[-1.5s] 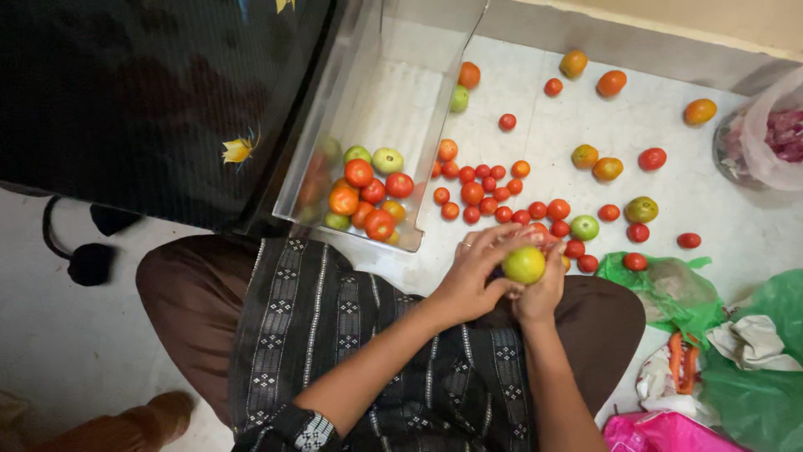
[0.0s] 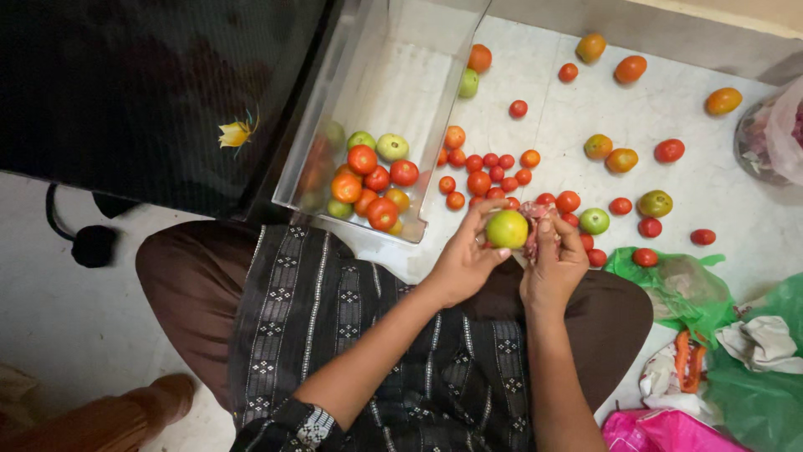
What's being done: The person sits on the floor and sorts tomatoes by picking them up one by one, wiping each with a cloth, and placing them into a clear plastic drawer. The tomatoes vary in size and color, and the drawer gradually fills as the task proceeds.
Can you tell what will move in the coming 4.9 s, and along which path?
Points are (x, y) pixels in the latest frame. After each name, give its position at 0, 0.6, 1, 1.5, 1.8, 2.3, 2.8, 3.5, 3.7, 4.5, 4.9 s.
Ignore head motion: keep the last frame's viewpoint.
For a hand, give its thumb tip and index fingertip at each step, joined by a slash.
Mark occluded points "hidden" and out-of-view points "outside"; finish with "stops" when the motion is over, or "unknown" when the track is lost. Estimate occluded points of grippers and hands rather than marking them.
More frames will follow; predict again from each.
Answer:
red patterned cloth: (537, 226) (516, 235) (520, 232) (552, 239) (520, 249) (547, 235) (538, 229) (543, 232) (546, 228) (531, 236) (512, 246)
yellow-green tomato: (507, 230) (505, 228) (495, 224) (507, 230) (505, 238) (508, 238) (515, 250) (503, 248) (505, 242) (507, 248) (496, 244)
left hand: (510, 253)/(509, 205) (493, 251)/(513, 208) (497, 247)/(507, 202) (512, 252)/(510, 205) (508, 259)/(514, 215) (500, 256)/(522, 210) (512, 267)/(519, 208) (490, 261)/(503, 202) stops
right hand: (545, 223)/(544, 215) (514, 236)/(519, 226) (514, 232)/(521, 220) (569, 247)/(583, 217) (528, 238)/(526, 226) (570, 225)/(541, 202) (549, 229)/(539, 218) (533, 226)/(523, 217) (544, 221)/(527, 221) (550, 218)/(528, 216) (538, 228)/(518, 211)

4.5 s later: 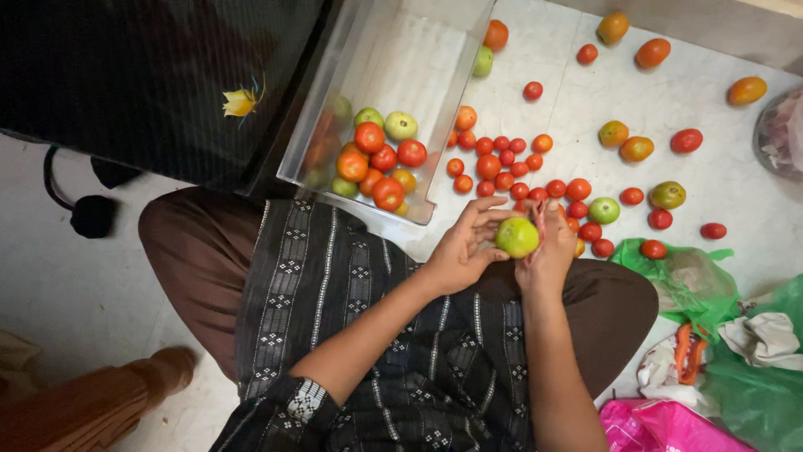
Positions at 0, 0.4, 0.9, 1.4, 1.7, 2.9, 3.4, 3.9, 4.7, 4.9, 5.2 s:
red patterned cloth: (540, 226) (520, 235) (538, 234) (553, 232) (562, 230) (556, 207) (505, 62) (493, 116) (517, 232) (520, 237) (554, 196)
yellow-green tomato: (517, 236) (507, 232) (518, 239) (456, 176) (428, 147) (372, 154) stops
pale green tomato: (481, 62) (481, 62) (481, 62) (481, 62) (481, 62) (481, 62) (491, 73) (501, 84) (521, 202) stops
left hand: (503, 254)/(507, 201) (500, 253)/(516, 197) (512, 252)/(536, 211) (520, 244)/(547, 212) (430, 160)/(442, 119) (469, 399)/(501, 398) (363, 284)/(411, 270) (403, 257)/(428, 228) (512, 221)/(528, 184) (503, 226)/(524, 188) (516, 226)/(534, 184)
right hand: (560, 208)/(537, 205) (548, 218)/(528, 200) (555, 214)/(530, 215) (561, 217)/(538, 217) (589, 213)/(562, 224) (566, 197)/(563, 184) (498, 76)/(516, 44) (505, 81)/(510, 73) (539, 174)/(519, 172) (535, 178)/(516, 176) (571, 173)/(554, 167)

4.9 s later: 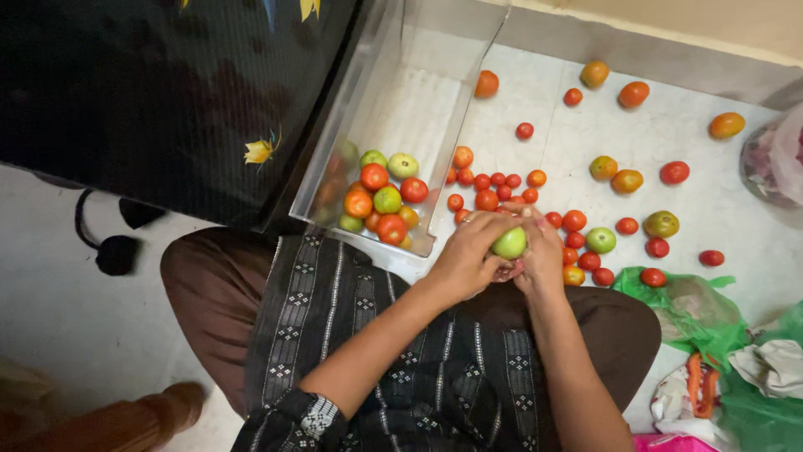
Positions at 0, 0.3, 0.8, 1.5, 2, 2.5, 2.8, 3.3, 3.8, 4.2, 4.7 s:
red patterned cloth: (517, 266) (546, 227) (478, 215) (512, 223) (530, 227) (527, 217) (525, 211) (528, 213) (494, 240) (505, 248) (542, 227)
pale green tomato: (508, 241) (510, 239) (490, 236) (495, 233) (507, 251) (506, 243) (505, 239) (503, 242) (477, 224) (483, 223) (416, 190)
left hand: (500, 256)/(517, 221) (511, 257)/(525, 217) (486, 227)/(494, 218) (505, 226)/(503, 192) (503, 223)/(502, 181) (529, 243)/(518, 192) (502, 260)/(505, 214) (508, 264)/(506, 217) (473, 241)/(481, 202) (480, 246)/(491, 199) (406, 198)/(426, 167)
right hand: (529, 209)/(511, 208) (561, 205)/(546, 200) (510, 222)/(484, 208) (530, 218)/(503, 216) (532, 211)/(529, 226) (526, 222)/(506, 207) (539, 213)/(514, 191) (540, 202)/(520, 202) (492, 225)/(494, 214) (508, 227)/(518, 226) (564, 205)/(570, 208)

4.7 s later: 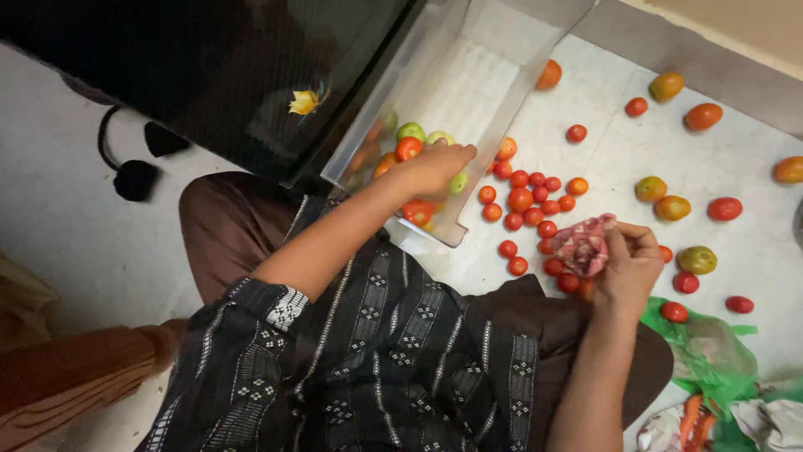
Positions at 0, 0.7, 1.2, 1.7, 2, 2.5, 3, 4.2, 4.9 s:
red patterned cloth: (583, 244) (645, 232) (730, 119) (716, 138) (623, 198) (597, 220) (576, 236) stops
oval orange tomato: (703, 117) (703, 117) (681, 143) (661, 167) (649, 181) (560, 227) (551, 227) (540, 226) (561, 243)
left hand: (444, 187)/(471, 159) (476, 190)/(477, 165) (474, 202)/(471, 186) (481, 197)/(475, 182) (485, 188)/(480, 173) (550, 255)/(557, 221) (565, 245)/(559, 210) (542, 248)/(545, 203) (549, 255)/(560, 218)
right hand: (612, 225)/(618, 229) (708, 234)/(671, 211) (734, 119)/(774, 104) (710, 128)/(724, 125) (664, 158)/(654, 161) (592, 203)/(588, 189) (610, 227)/(610, 186) (621, 212)/(560, 175) (619, 212)/(570, 181)

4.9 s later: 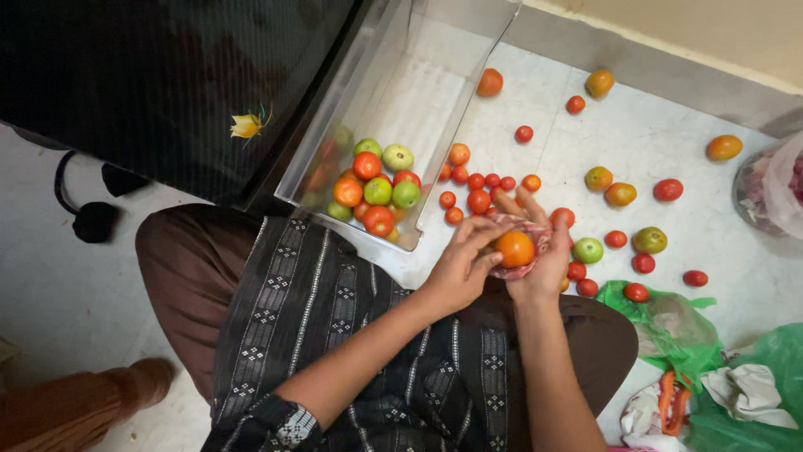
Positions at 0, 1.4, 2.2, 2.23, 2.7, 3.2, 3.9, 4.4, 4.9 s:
red patterned cloth: (527, 245) (565, 240) (570, 235) (570, 236) (552, 184) (524, 76) (555, 164) (524, 249) (547, 256)
oval orange tomato: (513, 249) (515, 237) (403, 162) (403, 163) (400, 156) stops
large red-orange tomato: (489, 83) (489, 83) (489, 83) (489, 83) (489, 83) (512, 98) (557, 130) (534, 224) (501, 244)
left hand: (503, 261)/(509, 226) (508, 237)/(525, 209) (402, 161)/(409, 152) (402, 158)/(409, 149) (382, 150)/(385, 131) (366, 143)/(374, 139) (372, 146)/(377, 141) (498, 268)/(483, 217) (517, 275)/(501, 216)
right hand: (563, 215)/(518, 189) (628, 242)/(594, 209) (624, 237)/(597, 206) (626, 237)/(597, 205) (575, 175)/(574, 168) (526, 71)/(532, 46) (595, 119)/(554, 118) (564, 208)/(521, 208) (531, 232)/(512, 231)

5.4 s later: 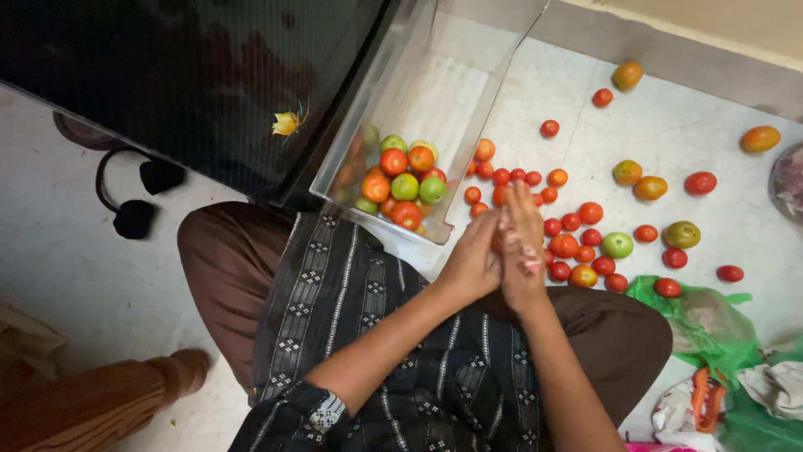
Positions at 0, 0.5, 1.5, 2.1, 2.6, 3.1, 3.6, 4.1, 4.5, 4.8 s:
red patterned cloth: (527, 255) (563, 227) (566, 232) (583, 247) (572, 232) (575, 225) (567, 236) (567, 238) (569, 221) (599, 191)
large red-orange tomato: (498, 241) (529, 242) (535, 250) (545, 255) (562, 258) (547, 243) (478, 195) (383, 210) stops
left hand: (507, 252)/(507, 210) (534, 269)/(534, 219) (550, 256)/(550, 218) (566, 274)/(565, 224) (548, 279)/(574, 262) (533, 258)/(551, 227) (480, 213)/(489, 177) (400, 197)/(399, 193) (457, 200)/(457, 177) (495, 225)/(493, 197)
right hand: (513, 229)/(515, 189) (617, 215)/(552, 176) (594, 222)/(551, 204) (596, 235)/(560, 205) (594, 222)/(558, 219) (572, 204)/(548, 213) (601, 214)/(569, 224) (603, 211)/(568, 223) (585, 216)/(578, 200) (613, 184)/(615, 174)

